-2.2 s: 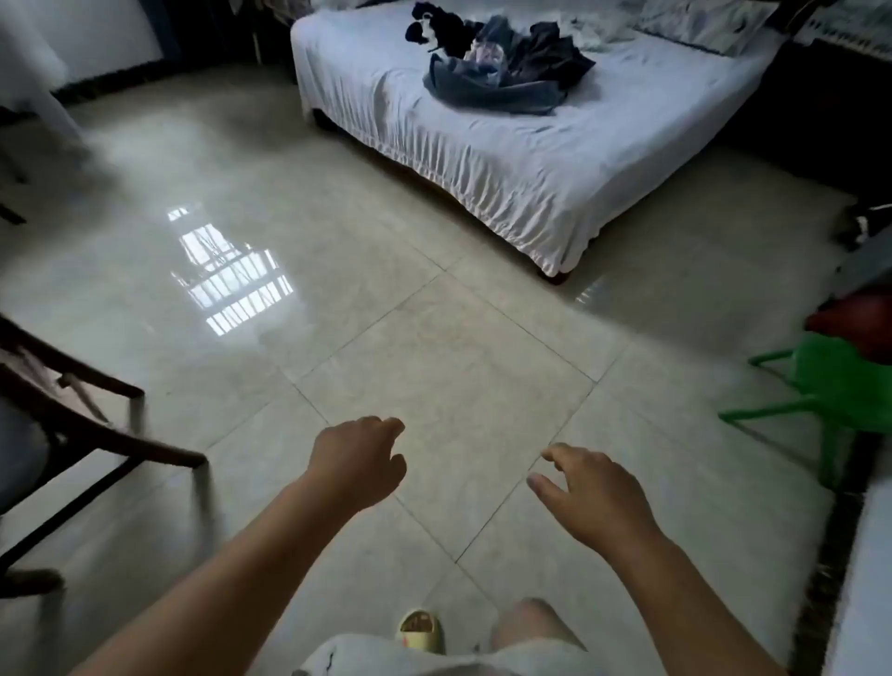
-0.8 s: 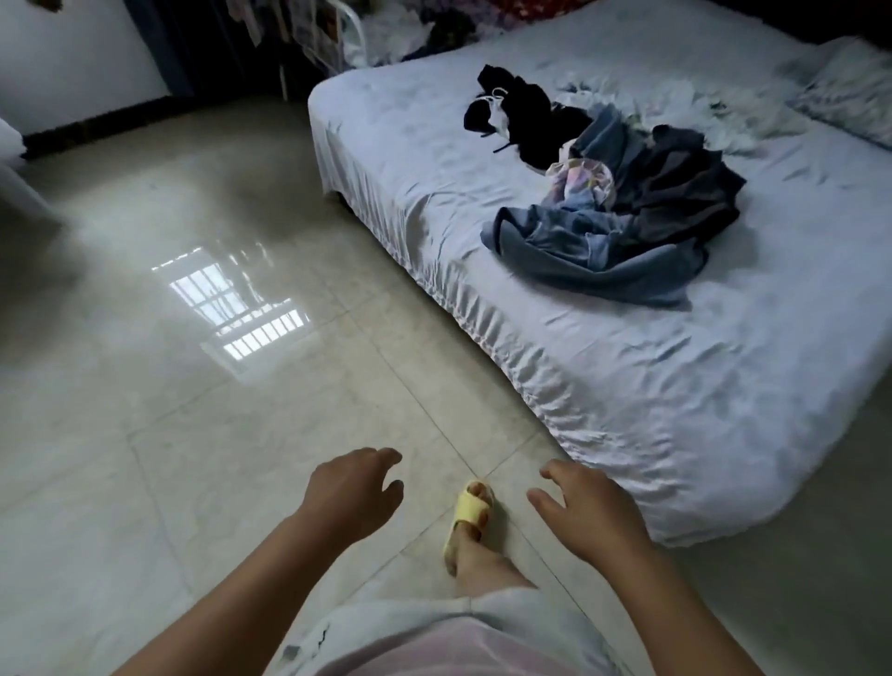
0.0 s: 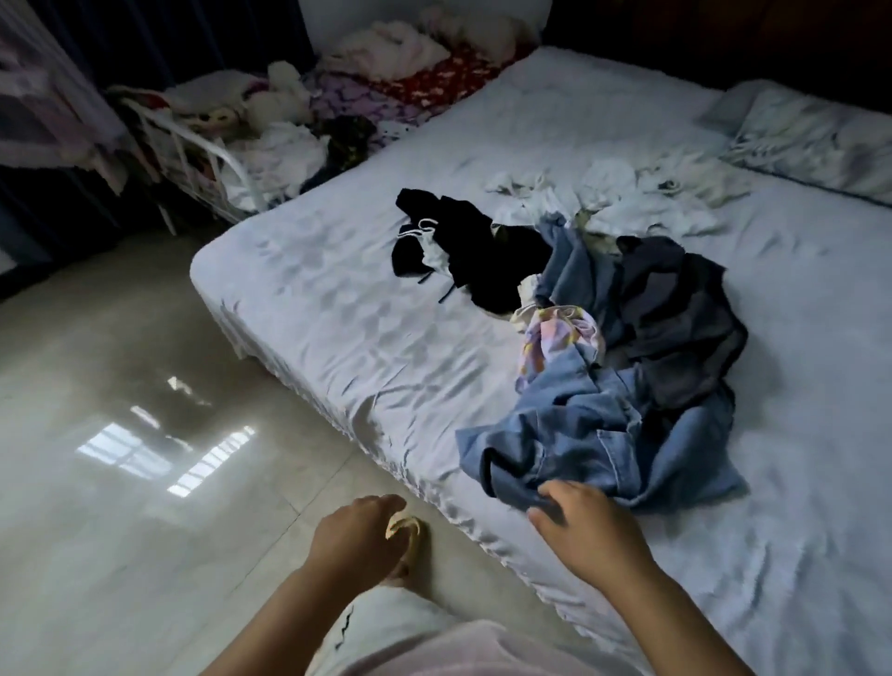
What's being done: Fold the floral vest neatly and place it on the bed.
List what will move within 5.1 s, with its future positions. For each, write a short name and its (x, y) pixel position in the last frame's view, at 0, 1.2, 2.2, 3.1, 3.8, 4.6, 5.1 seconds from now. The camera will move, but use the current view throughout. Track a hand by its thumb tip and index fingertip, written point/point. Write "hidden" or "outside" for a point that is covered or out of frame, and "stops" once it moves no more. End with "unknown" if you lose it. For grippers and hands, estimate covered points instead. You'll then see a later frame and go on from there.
lilac floral vest: (557, 339) (557, 339) (546, 338) (451, 230) (447, 173) (465, 168) (465, 163)
left hand: (413, 518)/(415, 488) (517, 318)/(521, 317) (529, 339)/(544, 334) (466, 185)/(470, 184) (420, 149)/(425, 145) (439, 107)/(444, 120) (452, 176)/(462, 162)
right hand: (526, 503)/(539, 498) (555, 339)/(559, 357) (566, 360)/(578, 365) (464, 221)/(469, 231) (490, 157)/(489, 140) (504, 123)/(513, 131) (495, 105)/(489, 81)

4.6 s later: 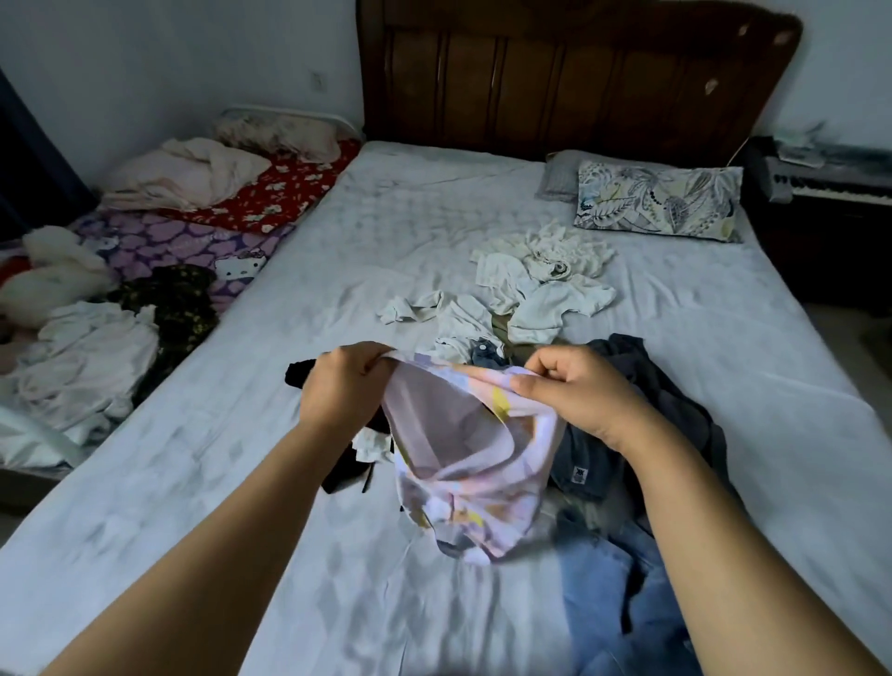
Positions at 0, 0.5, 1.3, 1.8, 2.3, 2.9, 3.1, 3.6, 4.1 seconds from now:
lilac floral vest: (471, 453) (474, 456) (462, 535) (434, 592) (445, 587) (436, 635) (427, 647) (339, 647) (312, 513)
left hand: (384, 354)/(392, 363) (446, 458)/(443, 420) (422, 445)/(414, 435) (388, 584)/(386, 581) (393, 672)/(385, 653) outside outside/(342, 626) (260, 512)/(260, 489) (238, 341)/(250, 316)
right hand: (508, 379)/(532, 395) (500, 371)/(484, 347) (512, 432)/(499, 389) (487, 606)/(484, 590) outside outside/(455, 660) (476, 668)/(475, 642) (459, 609)/(484, 510) (484, 378)/(486, 355)

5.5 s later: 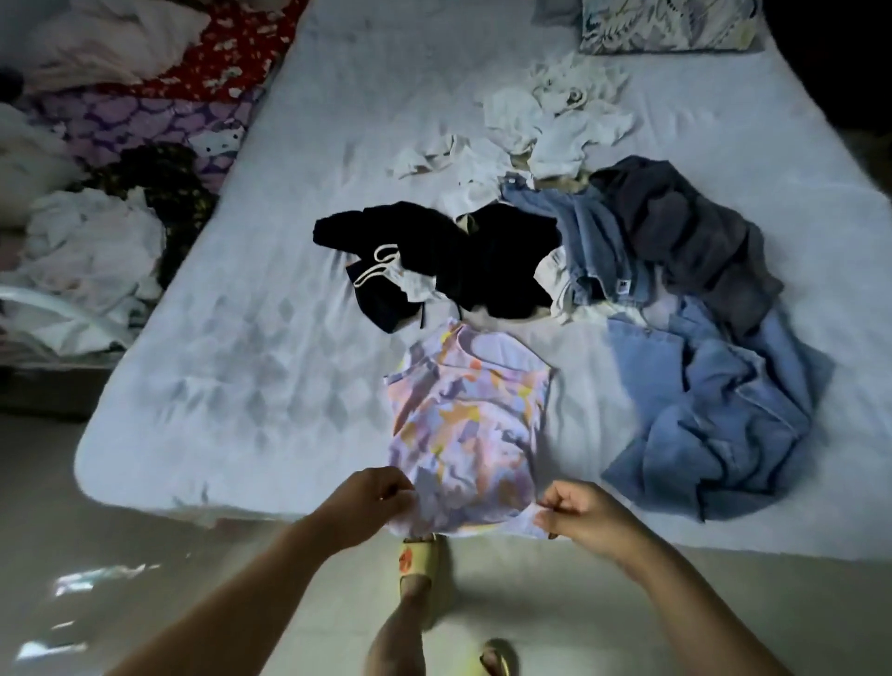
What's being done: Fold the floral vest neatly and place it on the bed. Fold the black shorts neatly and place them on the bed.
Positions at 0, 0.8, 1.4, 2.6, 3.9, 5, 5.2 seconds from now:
lilac floral vest: (467, 435) (461, 379) (468, 392) (417, 384) (349, 352) (274, 315) (274, 315)
left hand: (408, 496)/(410, 502) (415, 350)/(416, 340) (403, 420)/(399, 430) (366, 393)/(365, 369) (340, 353)/(333, 320) (384, 301)/(381, 279) (440, 283)/(434, 259)
right hand: (533, 520)/(548, 520) (494, 368)/(501, 351) (518, 432)/(528, 442) (423, 380)/(427, 331) (361, 348)/(359, 301) (444, 294)/(441, 296) (492, 291)/(491, 290)

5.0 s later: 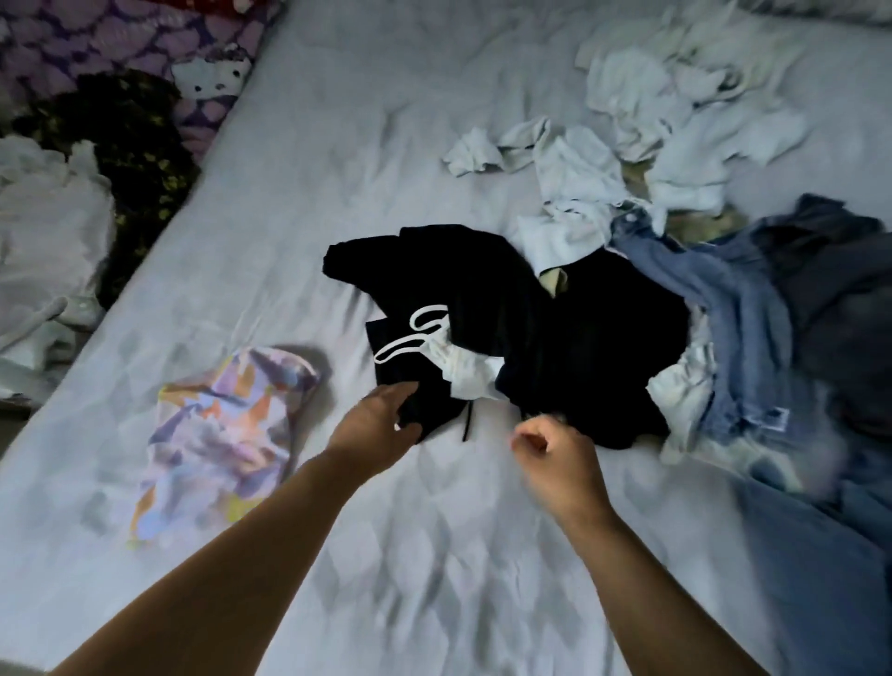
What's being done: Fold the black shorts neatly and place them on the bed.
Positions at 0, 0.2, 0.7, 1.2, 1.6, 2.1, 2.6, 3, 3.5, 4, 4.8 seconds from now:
black drawstring shorts: (435, 307) (435, 307) (445, 308) (449, 386) (449, 391) (445, 402) (439, 466) (457, 484) (467, 481) (487, 487) (599, 549)
left hand: (416, 423)/(414, 376) (507, 399)/(501, 350) (523, 368)/(530, 366) (485, 557)/(495, 552) (497, 412)/(452, 353) (471, 429)/(458, 416) (443, 591)/(450, 571) (380, 498)/(383, 485) (444, 405)/(459, 360) (469, 424)/(498, 375) (374, 476)/(382, 457)
right hand: (516, 439)/(511, 438) (592, 433)/(589, 427) (636, 449)/(631, 445) (572, 493)/(571, 481) (553, 498)/(551, 482) (541, 440)/(553, 427) (474, 491)/(458, 471) (548, 511)/(558, 505) (539, 502)/(569, 463) (589, 504)/(588, 501) outside

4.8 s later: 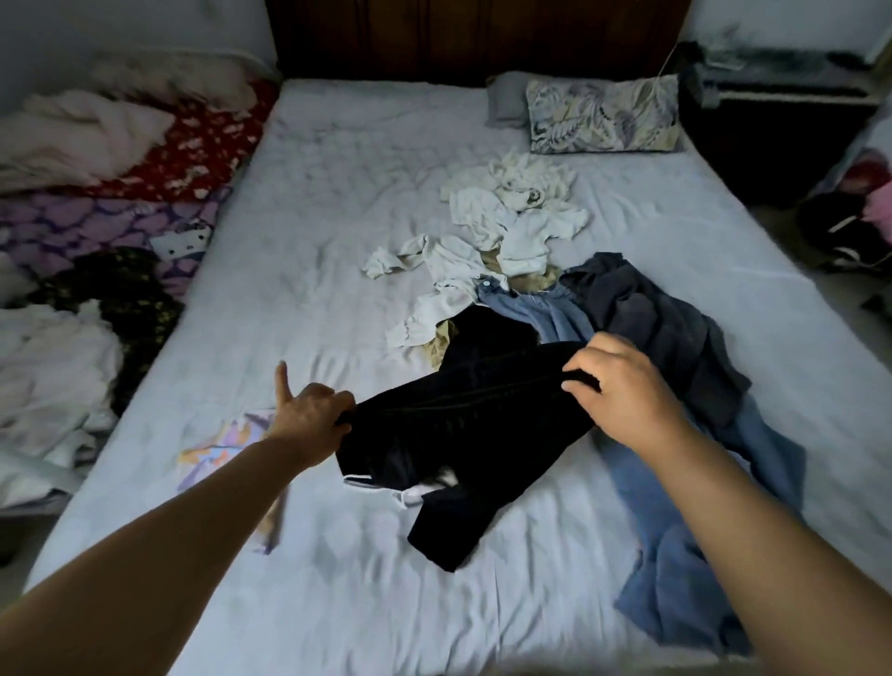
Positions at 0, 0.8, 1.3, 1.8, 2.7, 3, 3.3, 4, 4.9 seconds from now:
black drawstring shorts: (467, 432) (544, 473) (568, 455) (580, 439) (599, 452) (591, 460) (593, 434) (470, 423) (498, 430)
left hand: (346, 416)/(349, 409) (504, 470)/(499, 437) (489, 472)/(492, 448) (399, 367)/(413, 396) (396, 337)/(413, 345) (410, 345)/(414, 332) (401, 331)/(402, 319) (447, 285)/(452, 266) (311, 316)/(311, 310)
right hand: (567, 387)/(570, 376) (621, 379)/(612, 371) (698, 329)/(691, 315) (745, 317)/(749, 313) (763, 299)/(766, 289) (755, 310)/(754, 305) (756, 292)/(767, 281) (588, 348)/(600, 343) (644, 293)/(649, 295)

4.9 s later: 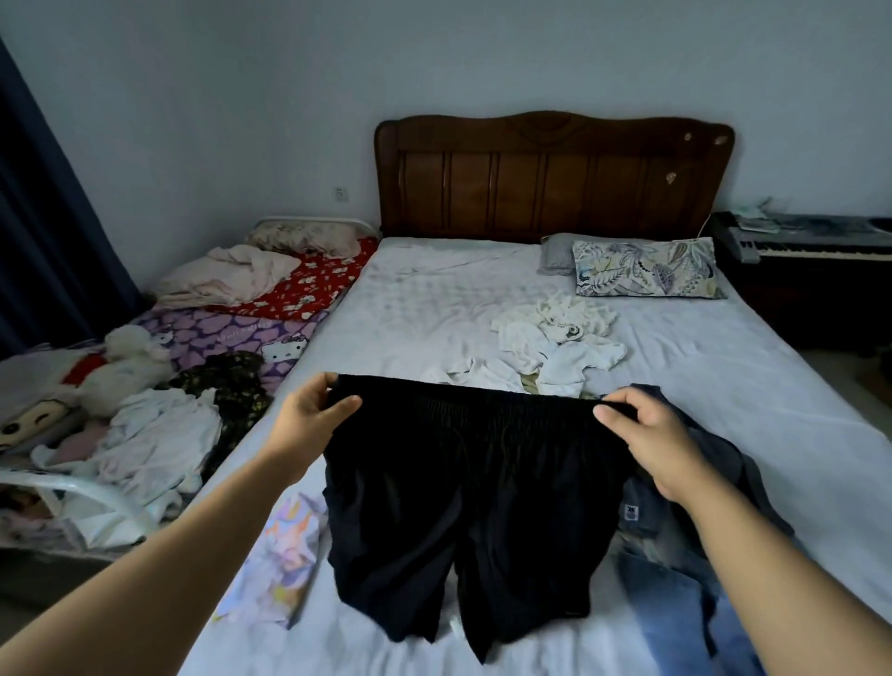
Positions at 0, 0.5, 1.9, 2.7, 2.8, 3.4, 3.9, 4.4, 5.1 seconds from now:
black drawstring shorts: (471, 495) (513, 565) (474, 631) (474, 631) (474, 631) (456, 647) (425, 622) (419, 632) (422, 631)
left hand: (357, 399)/(358, 394) (338, 413)/(335, 418) (448, 558)/(446, 521) (551, 586)/(564, 559) (558, 586)/(577, 559) (530, 564)/(543, 551) (418, 508)/(436, 505) (383, 536)/(400, 518) (418, 499)/(412, 485)
right hand: (592, 406)/(594, 408) (659, 417)/(669, 421) (494, 566)/(507, 537) (591, 661)/(614, 638) (596, 674)/(623, 652) outside (427, 633)/(440, 642) (367, 640)/(390, 629) (455, 527)/(474, 511)

